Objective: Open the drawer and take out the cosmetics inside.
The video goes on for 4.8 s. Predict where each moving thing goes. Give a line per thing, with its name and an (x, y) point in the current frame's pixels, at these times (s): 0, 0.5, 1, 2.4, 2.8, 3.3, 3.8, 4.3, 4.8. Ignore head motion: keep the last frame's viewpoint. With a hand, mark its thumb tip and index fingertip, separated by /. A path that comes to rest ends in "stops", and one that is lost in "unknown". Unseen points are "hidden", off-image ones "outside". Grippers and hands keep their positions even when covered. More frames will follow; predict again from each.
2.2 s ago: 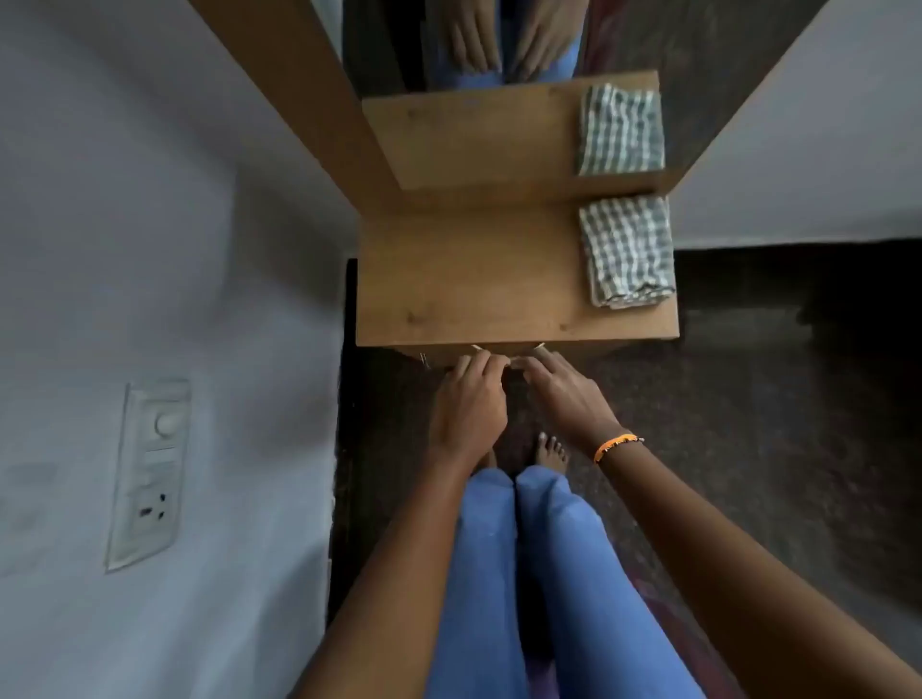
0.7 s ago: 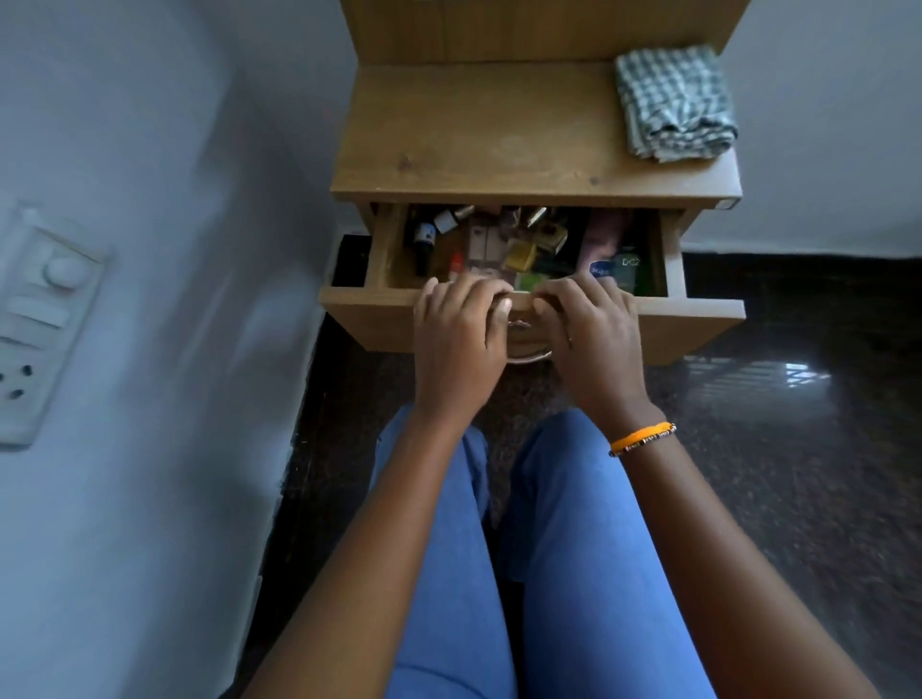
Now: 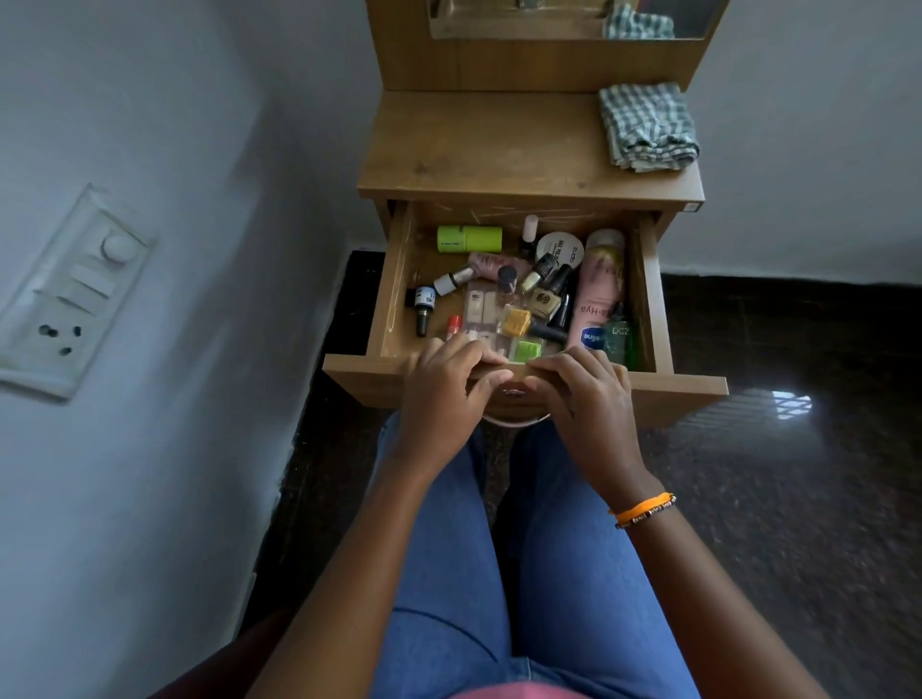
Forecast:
large pink tube: (596, 293) (596, 293) (589, 286) (572, 141) stops
left hand: (509, 365)/(498, 361) (511, 338)/(495, 343) (525, 294)/(515, 257) (501, 293)/(511, 257) (482, 300)/(475, 276) (473, 333)/(465, 334) (475, 330)/(456, 312) (482, 316)/(458, 316) (467, 304)/(450, 292)
right hand: (531, 374)/(536, 367) (542, 334)/(546, 335) (564, 295)/(610, 274) (589, 163)/(608, 146) (560, 243)/(553, 242) (520, 336)/(559, 310) (520, 344)/(558, 305) (529, 344)/(559, 306) (541, 343)/(552, 303)

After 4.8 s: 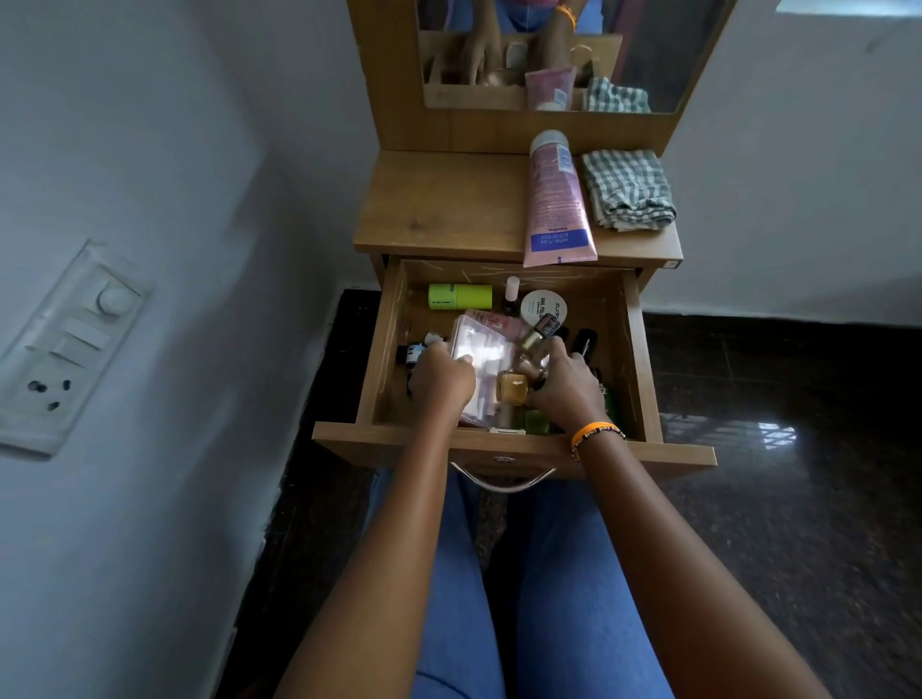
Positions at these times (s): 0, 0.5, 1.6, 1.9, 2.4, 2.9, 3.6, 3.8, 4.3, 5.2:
clear box of false nails: (481, 368) (450, 329) (490, 203) (485, 189) stops
pinkish nail polish with black cap: (492, 346) (492, 346) (516, 377) (515, 373) (471, 284) (446, 206) (431, 213) (430, 191) (424, 211) (424, 210)
gold nail polish with dark cap: (539, 333) (539, 333) (539, 333) (539, 333) (539, 333) (539, 333) (539, 333) (539, 333) (539, 333) (504, 351)
left hand: (460, 355)/(443, 342) (422, 312)/(418, 298) (494, 240)/(464, 185) (457, 254)/(444, 200) (427, 313)/(432, 281) (427, 311)/(433, 291) (426, 313)/(432, 291) (425, 312)/(431, 291) (427, 314)/(433, 295) (458, 357)/(460, 339)
right hand: (532, 392)/(542, 353) (541, 382)/(539, 364) (538, 382)/(533, 366) (526, 364)/(527, 353) (490, 278)/(495, 280) (439, 235)/(446, 196) (418, 230)/(432, 203) (420, 206)/(422, 174) (420, 217)/(424, 200) (514, 350)/(499, 331)

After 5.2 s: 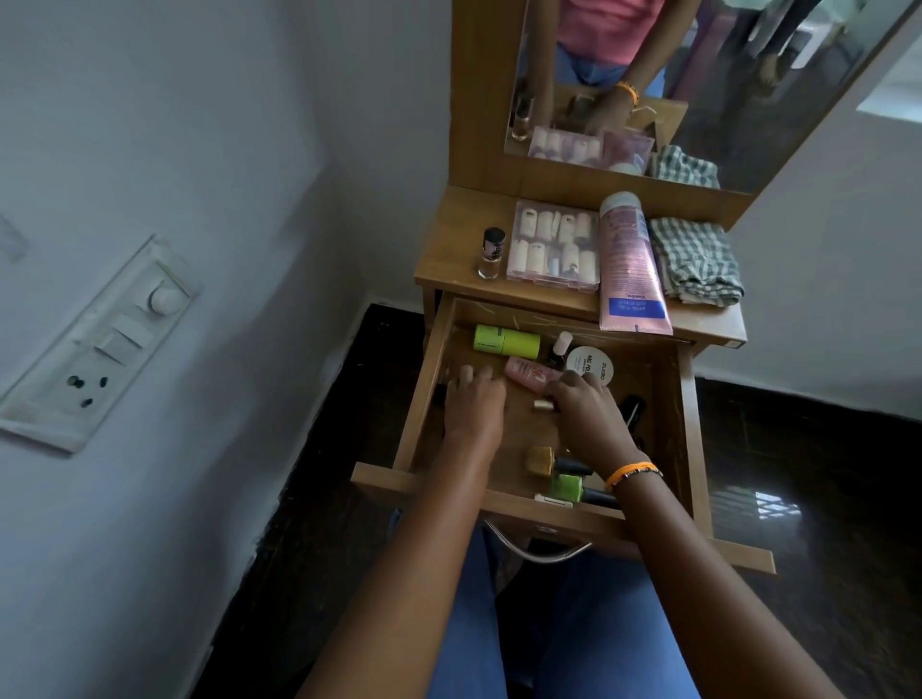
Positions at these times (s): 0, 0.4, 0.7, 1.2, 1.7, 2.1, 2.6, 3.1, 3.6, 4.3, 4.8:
silver nail polish with white-banded cap: hidden (479, 334) (458, 289) (447, 250) (467, 250) stops
gold nail polish with dark cap: (549, 405) (530, 313) (530, 285) (545, 264) (540, 228) (504, 227) stops
small pink bottle with white cap: (533, 376) (533, 376) (533, 376) (533, 376) (533, 376) (533, 376) (533, 376) (529, 382) (567, 273) (570, 240) (570, 240)
black bottle with blue-white label: hidden hidden (458, 414) (458, 414) (458, 414) (458, 414) (458, 414) (470, 396) (483, 377) (502, 314) (535, 179)
left hand: (499, 404)/(502, 384) (486, 338)/(482, 321) (467, 300)/(453, 274) (466, 259)/(442, 224) (473, 267)/(459, 229) (471, 271)/(461, 243) (456, 299)/(439, 256) (472, 429)/(466, 386) (486, 384)/(470, 349) (506, 311)/(498, 290) (491, 396)/(488, 377)
right hand: (558, 405)/(544, 382) (525, 328)/(525, 299) (526, 303)/(541, 273) (546, 279)/(557, 259) (538, 230)/(552, 214) (508, 239)/(499, 214) (546, 293)/(547, 284) (554, 399)/(543, 366) (584, 296)/(587, 268) (509, 336)/(501, 302) (524, 192)/(527, 174)

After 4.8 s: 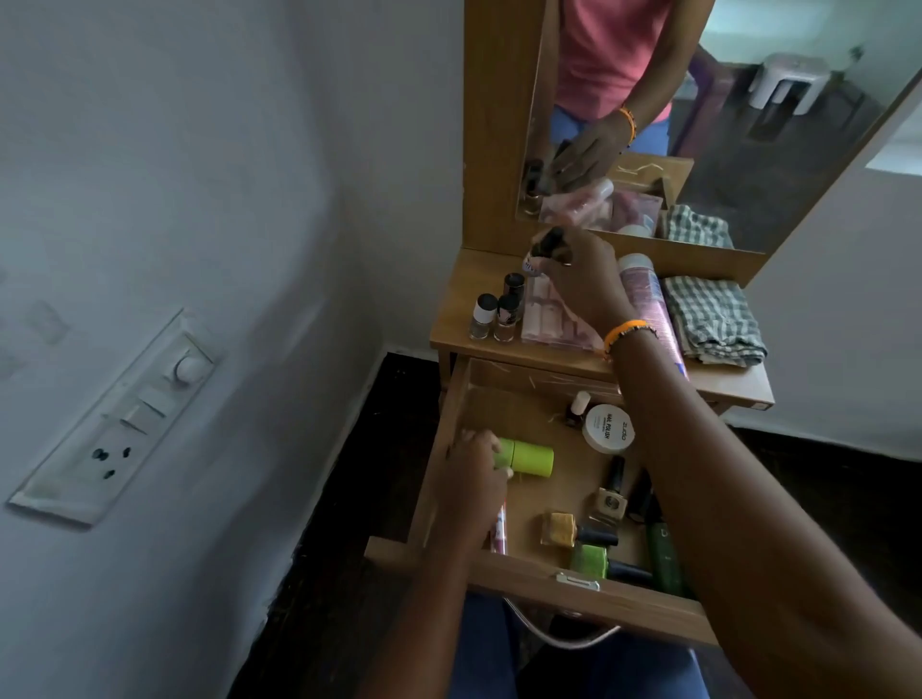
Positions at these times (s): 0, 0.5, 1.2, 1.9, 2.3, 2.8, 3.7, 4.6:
black bottle with blue-white label: (546, 248) (519, 270) stops
dark nail polish with white cap: (576, 409) (576, 409) (536, 341) (484, 255) (485, 284) stops
yellow nail polish: (569, 530) (569, 530) (569, 530) (569, 530) (569, 530) (569, 530) (542, 453) (548, 294)
left hand: (507, 461)/(504, 441) (508, 474)/(508, 449) (517, 473)/(526, 441) (468, 422)/(486, 402) (450, 417)/(468, 409) (488, 437)/(497, 416) (486, 467)/(488, 440) (507, 432)/(503, 374)
right hand: (535, 259)/(538, 241) (540, 266)/(525, 253) (586, 430)/(567, 406) (505, 245)/(486, 237) (490, 268)/(480, 264) (579, 477)/(557, 485) (557, 445)/(545, 434) (531, 384)/(528, 368)

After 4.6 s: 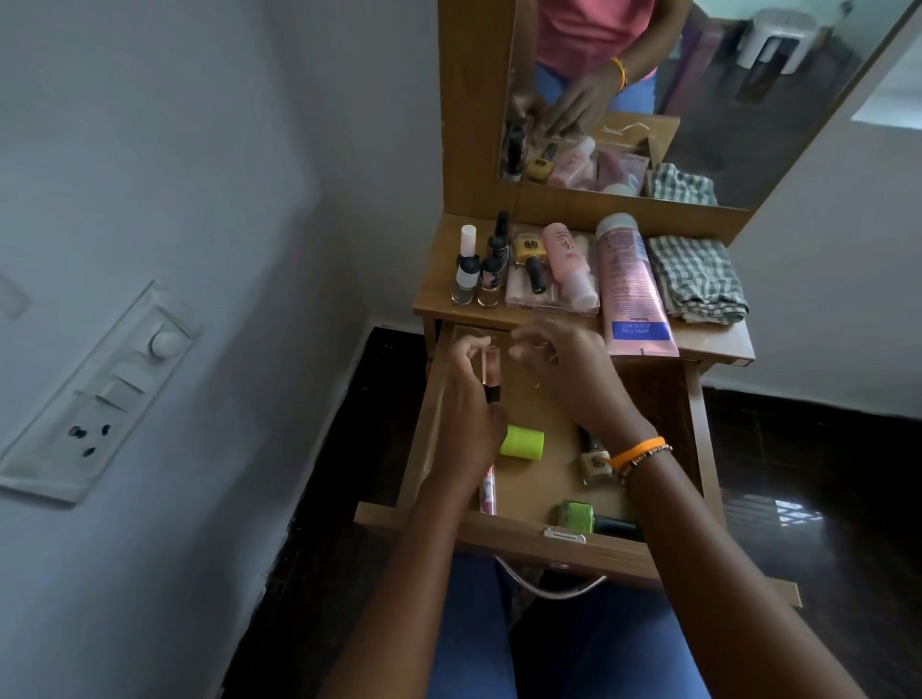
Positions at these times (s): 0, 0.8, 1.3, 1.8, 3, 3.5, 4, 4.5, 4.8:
peach lip gloss with black cap: (491, 373) (587, 253) (595, 269) stops
lime green cylindrical bottle: (517, 442) (517, 442) (529, 389) (534, 200) (482, 211) stops
red lip balm stick: (488, 489) (488, 489) (488, 489) hidden (500, 420) (593, 218) (579, 232) stops
beige square nail polish: (595, 461) (595, 461) (595, 461) (595, 461) (595, 461) (595, 461) (595, 461) (599, 457) (560, 441)
left hand: (493, 396)/(488, 338) (495, 453)/(520, 414) (524, 410)/(522, 369) (513, 384)/(491, 333) (515, 422)/(515, 415) (534, 373)/(542, 365) (577, 446)/(587, 416) (596, 481)/(598, 445) (558, 461)/(568, 429)
right hand: (516, 347)/(513, 331) (604, 265)/(589, 254) (567, 372)/(561, 356) (556, 199)/(570, 164) (517, 442)/(526, 431) (589, 206)/(607, 227) (640, 289)/(625, 295) (632, 363)/(625, 365) (584, 408)/(574, 368)

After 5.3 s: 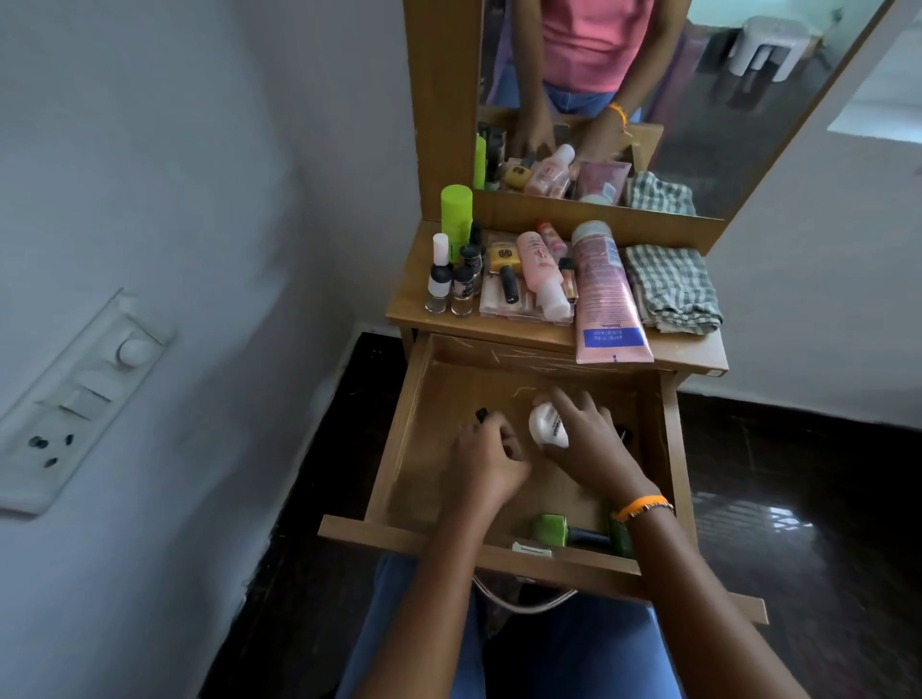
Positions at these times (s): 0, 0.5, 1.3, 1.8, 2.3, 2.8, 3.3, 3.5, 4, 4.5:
beige square nail polish: (493, 431) (401, 308) (416, 286) stops
round white jar: (550, 425) (495, 403) (520, 197) (498, 226) stops
black cosmetic tube: (622, 435) (622, 435) (622, 435) (622, 435) (622, 435) (600, 443) (605, 414) (657, 321) (639, 234) (631, 231)
green nail polish with black cap: (556, 532) (556, 532) (556, 532) (556, 532) (556, 532) (561, 532) (550, 489) (557, 445) (561, 420) (567, 419)
left hand: (522, 456)/(515, 437) (416, 336)/(415, 298) (421, 313)/(407, 257) (477, 386)/(503, 368) (550, 466)/(554, 464) (555, 536)/(575, 515) (545, 491)/(558, 474) (563, 455)/(576, 443) (572, 425)/(573, 403) (582, 431)/(580, 399)
right hand: (544, 445)/(542, 395) (478, 432)/(475, 359) (506, 216)/(536, 161) (507, 231)/(504, 216) (622, 409)/(605, 408) (591, 454)/(610, 422) (593, 421)/(605, 362) (650, 326)/(659, 289) (640, 227)/(656, 200) (642, 248)/(659, 203)

